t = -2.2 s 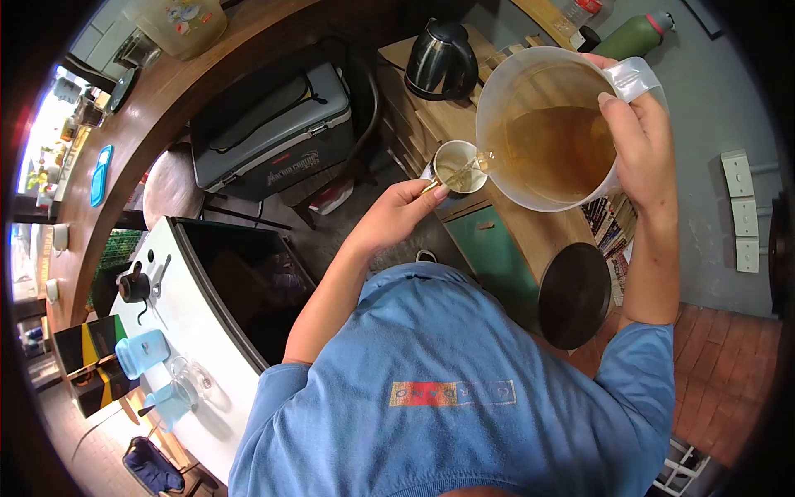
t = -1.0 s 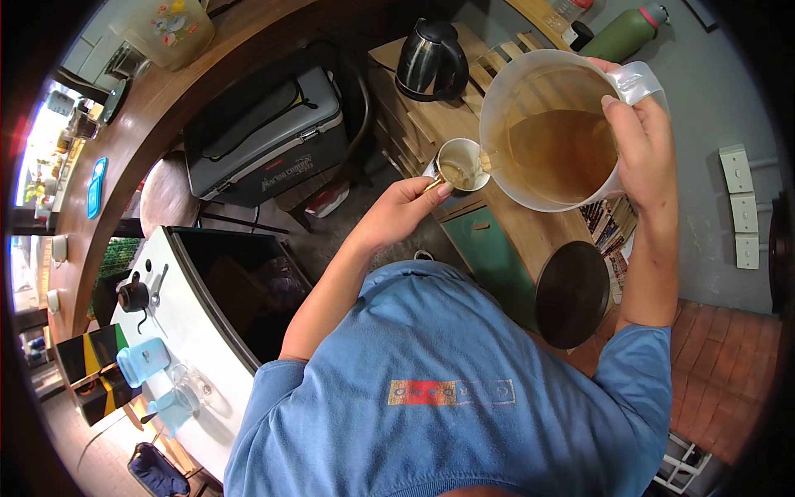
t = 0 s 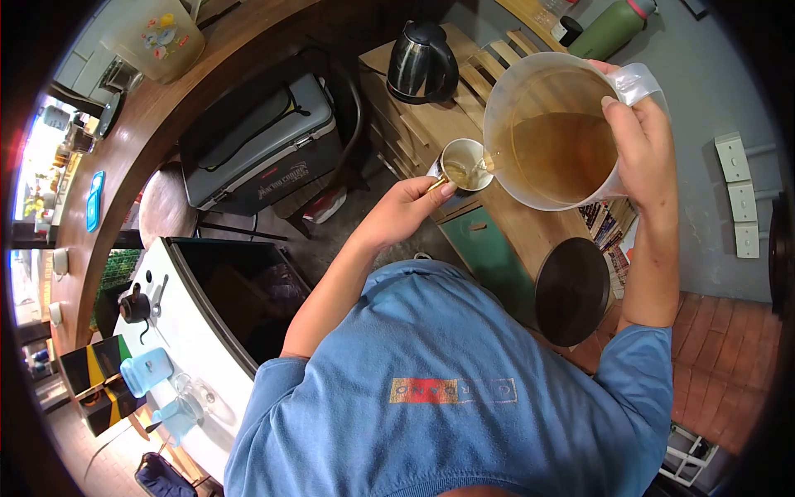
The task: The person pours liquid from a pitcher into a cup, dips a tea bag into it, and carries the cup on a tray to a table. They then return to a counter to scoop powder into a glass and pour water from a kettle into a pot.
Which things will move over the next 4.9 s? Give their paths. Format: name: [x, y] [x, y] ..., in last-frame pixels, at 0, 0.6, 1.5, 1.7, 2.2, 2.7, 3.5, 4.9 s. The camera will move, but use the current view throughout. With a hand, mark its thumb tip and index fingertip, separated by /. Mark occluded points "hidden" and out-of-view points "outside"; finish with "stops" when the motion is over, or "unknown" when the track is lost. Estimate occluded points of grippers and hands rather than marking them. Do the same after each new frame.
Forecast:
clear plastic measuring pitcher: [559, 132] [564, 136] [594, 177] [596, 191] [571, 199] [566, 199] [569, 196] hidden
white and dark mug with gold handle: [465, 168] [470, 170] [502, 187] [507, 190] [492, 179] [483, 169] [358, 72] [236, 5]
left hand: [452, 182]/[447, 203] [457, 183]/[451, 204] [487, 198]/[481, 217] [490, 198]/[482, 219] [477, 193]/[466, 212] [470, 185]/[468, 203] [337, 87]/[342, 109] [220, 14]/[225, 25]
right hand: [612, 99]/[589, 70] [618, 102]/[598, 74] [648, 163]/[636, 139] [649, 190]/[637, 178] [611, 204]/[602, 188] [601, 214]/[594, 195] [498, 176]/[499, 175] outside

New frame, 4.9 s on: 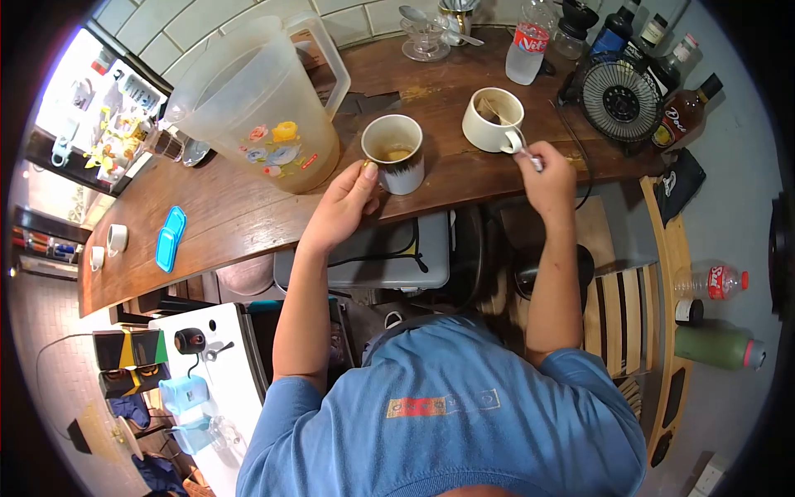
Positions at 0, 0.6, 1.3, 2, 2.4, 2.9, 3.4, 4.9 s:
tea bag with string and tag: [489, 112] [493, 110] [367, 145] [386, 151] [394, 149] [381, 154] stops
left hand: [369, 159]/[373, 182] [375, 178]/[372, 185] [366, 171]/[375, 184] [372, 173]/[376, 184] [372, 174]/[375, 182] [373, 176]/[373, 181] [368, 171]/[375, 179] [361, 161]/[371, 179]
right hand: [518, 153]/[525, 156] [530, 25]/[519, 27] [413, 55]/[403, 62] [429, 123]/[456, 141] [460, 143]/[468, 147] [414, 97]/[396, 108] [418, 90]/[394, 101] [396, 97]/[379, 91]

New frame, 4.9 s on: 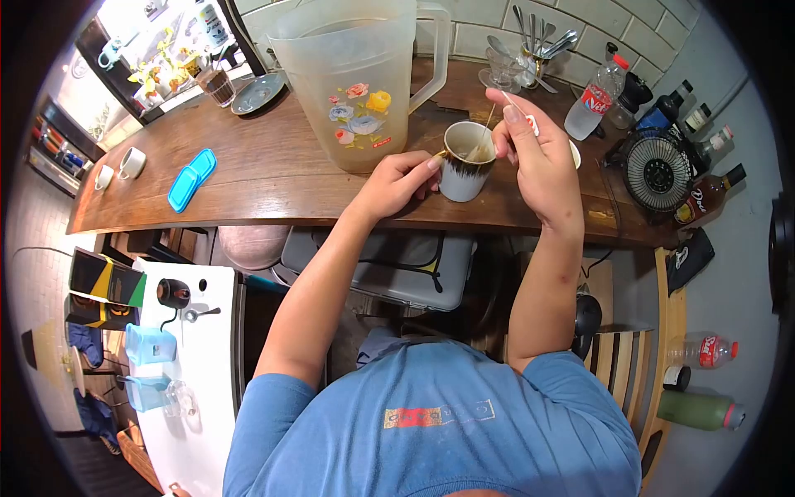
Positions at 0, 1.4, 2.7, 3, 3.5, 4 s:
right hand: [511, 107]/[489, 97] [505, 111]/[478, 101] [506, 113]/[482, 98] [492, 125]/[472, 112] [501, 119]/[476, 110] [518, 117]/[490, 100]

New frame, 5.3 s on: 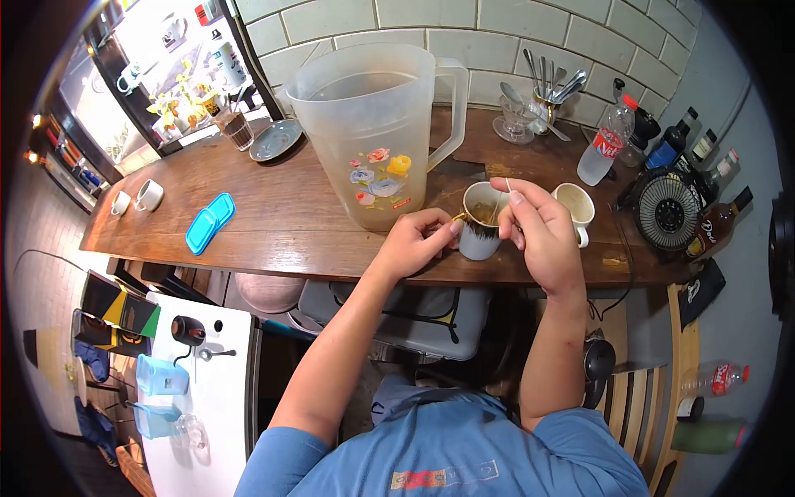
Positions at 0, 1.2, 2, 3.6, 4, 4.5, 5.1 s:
right hand: [517, 189]/[494, 178] [516, 186]/[497, 171] [528, 172]/[506, 155] [525, 142]/[500, 124] [505, 180]/[485, 174] [536, 132]/[508, 124] [525, 128]/[498, 118]

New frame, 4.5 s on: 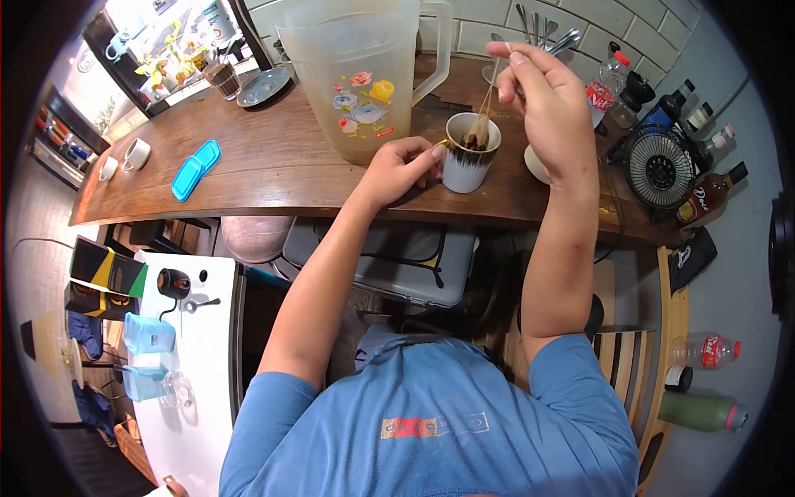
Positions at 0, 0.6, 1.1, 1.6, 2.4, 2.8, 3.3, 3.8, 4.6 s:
white and dark mug with gold handle: [470, 154] [469, 154] [469, 155] [468, 153] [469, 152] [465, 155] [411, 232] [293, 312] [212, 482]
tea bag with string and tag: [477, 132] [472, 127] [471, 126] [496, 102] [561, 147] [561, 146] hidden hidden hidden
left hand: [438, 146]/[439, 160] [438, 146]/[440, 161] [439, 146]/[439, 161] [438, 147]/[440, 160] [441, 145]/[443, 153] [435, 163]/[436, 177] [372, 246]/[379, 247] [272, 342]/[284, 341] outside/[224, 493]
right hand: [515, 55]/[489, 49] [504, 49]/[479, 43] [504, 52]/[481, 45] [561, 24]/[535, 23] [578, 176]/[578, 172] [547, 206]/[574, 181] [411, 266]/[412, 188] [310, 337]/[271, 279] [228, 490]/[196, 473]

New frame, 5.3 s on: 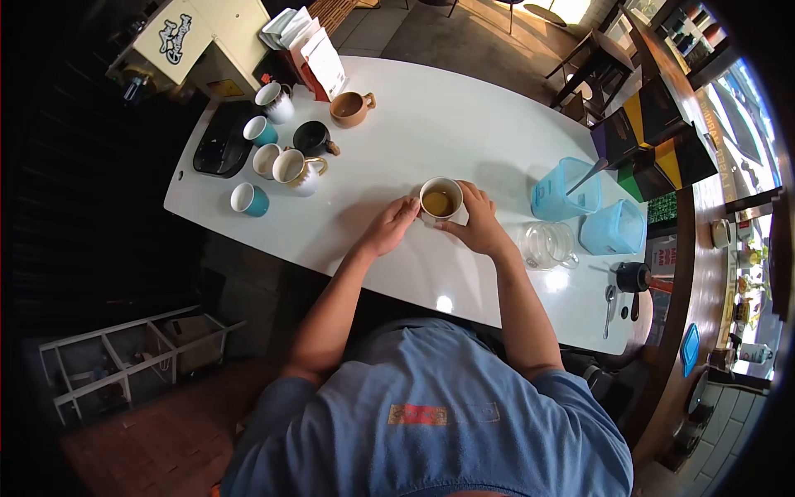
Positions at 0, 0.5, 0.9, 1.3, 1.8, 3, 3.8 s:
white and dark mug with gold handle: [440, 201] [459, 171] [464, 162] stops
round dark serving tray: hidden hidden hidden hidden [247, 469] [267, 496] [329, 353]
left hand: [415, 199]/[422, 212] [437, 164]/[441, 182] [446, 152]/[448, 173] [394, 170]/[402, 180] [256, 332]/[271, 319] outside [309, 354]/[294, 337]
right hand: [438, 225]/[448, 182] [458, 193]/[470, 155] [462, 184]/[477, 150] [472, 174]/[490, 139] [320, 246]/[310, 226] [269, 434]/[272, 433] [443, 286]/[448, 267]

